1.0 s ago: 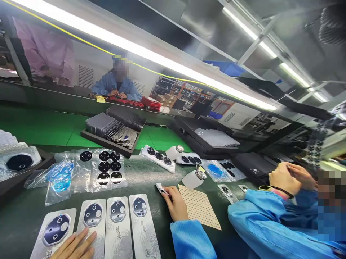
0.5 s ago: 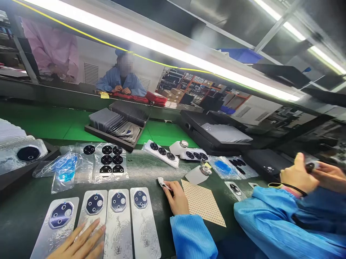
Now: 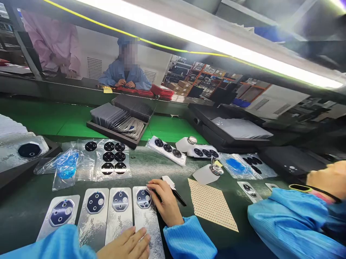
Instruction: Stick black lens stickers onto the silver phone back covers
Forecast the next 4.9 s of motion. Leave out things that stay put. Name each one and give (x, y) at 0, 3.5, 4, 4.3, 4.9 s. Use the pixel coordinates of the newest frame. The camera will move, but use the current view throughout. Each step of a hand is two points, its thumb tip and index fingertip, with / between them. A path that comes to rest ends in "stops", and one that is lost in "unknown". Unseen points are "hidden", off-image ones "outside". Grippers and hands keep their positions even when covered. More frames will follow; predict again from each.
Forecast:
right hand: (153, 190)/(147, 187) (153, 198)/(144, 200) (153, 197)/(149, 199) (160, 190)/(160, 191) (156, 189)/(153, 188)

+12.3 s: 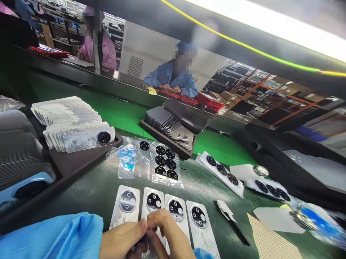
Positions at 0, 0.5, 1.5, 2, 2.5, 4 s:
black tool with white cloth tip: (231, 220) (231, 220) (231, 220) (231, 220) (231, 220) (226, 246)
blue protective films: hidden (129, 246) (131, 238) (142, 240) (135, 162) (153, 160)
left hand: (147, 216)/(150, 251) (139, 248)/(137, 253) (132, 255)/(138, 253) (145, 217)/(157, 256) (144, 165)/(145, 163) outside/(209, 224)
right hand: (152, 228)/(147, 232) (133, 192)/(128, 188) (148, 227)/(141, 231) (151, 230)/(146, 237) (164, 225)/(159, 224) (254, 255)/(226, 240)

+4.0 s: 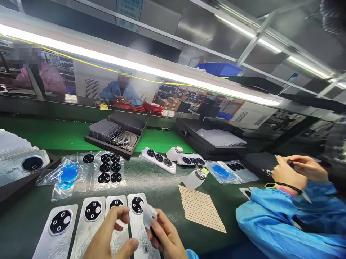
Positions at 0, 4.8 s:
black tool with white cloth tip: (152, 224) (156, 208)
left hand: (129, 235)/(127, 211) (172, 214)/(159, 217)
right hand: (152, 219)/(144, 219) (151, 204)/(153, 197)

